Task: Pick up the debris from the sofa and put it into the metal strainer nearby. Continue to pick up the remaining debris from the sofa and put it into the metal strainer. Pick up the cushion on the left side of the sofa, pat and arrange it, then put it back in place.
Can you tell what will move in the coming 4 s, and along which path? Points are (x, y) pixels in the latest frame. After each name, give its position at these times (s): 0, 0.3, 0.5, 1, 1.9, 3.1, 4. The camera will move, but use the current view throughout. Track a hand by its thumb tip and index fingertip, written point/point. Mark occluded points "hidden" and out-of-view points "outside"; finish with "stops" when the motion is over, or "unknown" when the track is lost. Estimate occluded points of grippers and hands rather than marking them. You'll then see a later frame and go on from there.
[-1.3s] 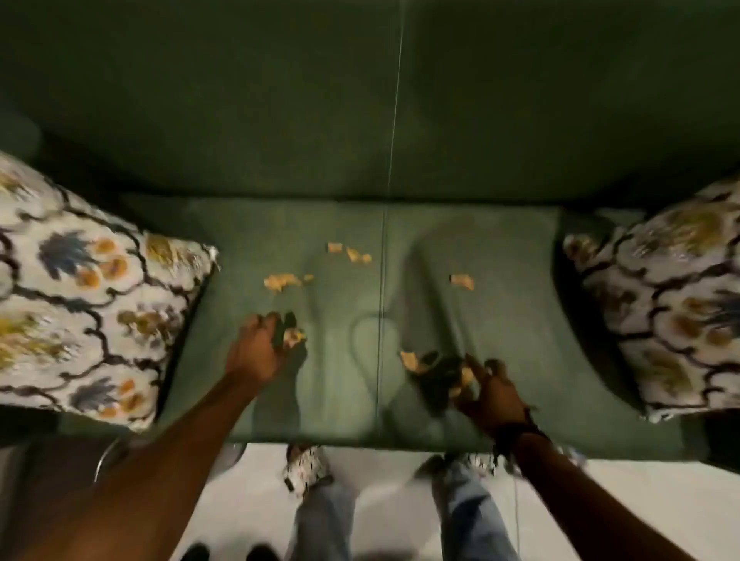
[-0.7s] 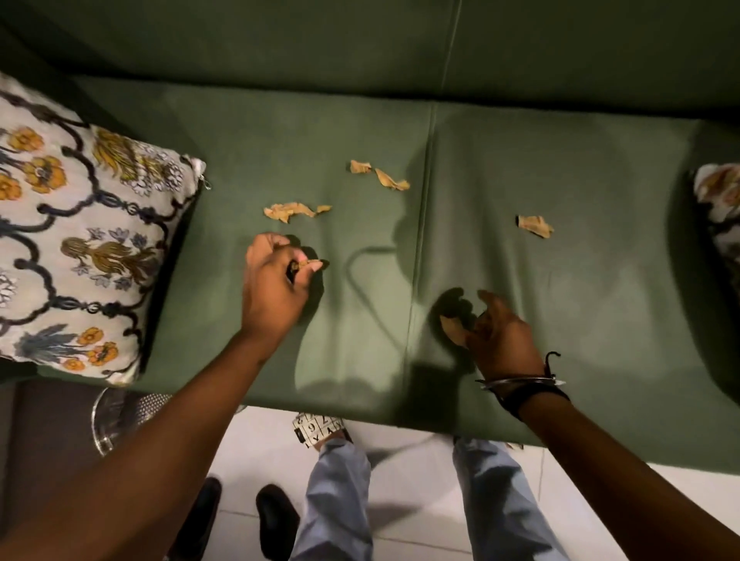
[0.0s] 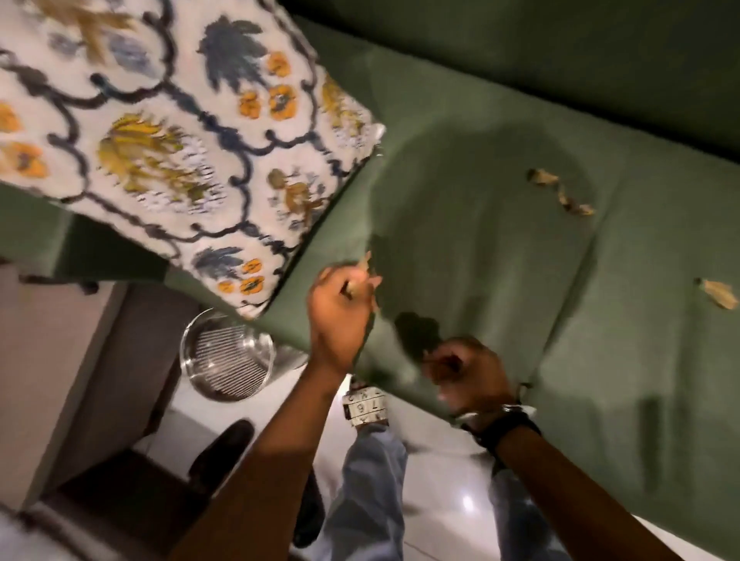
short tan debris scrap: (542, 177) (542, 177) (542, 177) (542, 177) (430, 223) hidden hidden
twisted tan debris scrap: (575, 206) (575, 206) (575, 206) (575, 206) (477, 233) hidden hidden
floral patterned cushion: (168, 139) (168, 139) (168, 139) (168, 139) (168, 139) (185, 73) outside
left hand: (366, 284)/(364, 287) (214, 354)/(216, 359) (200, 360)/(204, 358) (510, 247)/(507, 219) (401, 248)/(415, 247) (179, 128)/(110, 113) outside
right hand: (432, 371)/(433, 376) (236, 365)/(246, 358) (248, 361)/(255, 356) (693, 296)/(732, 261) (490, 241)/(487, 228) outside outside

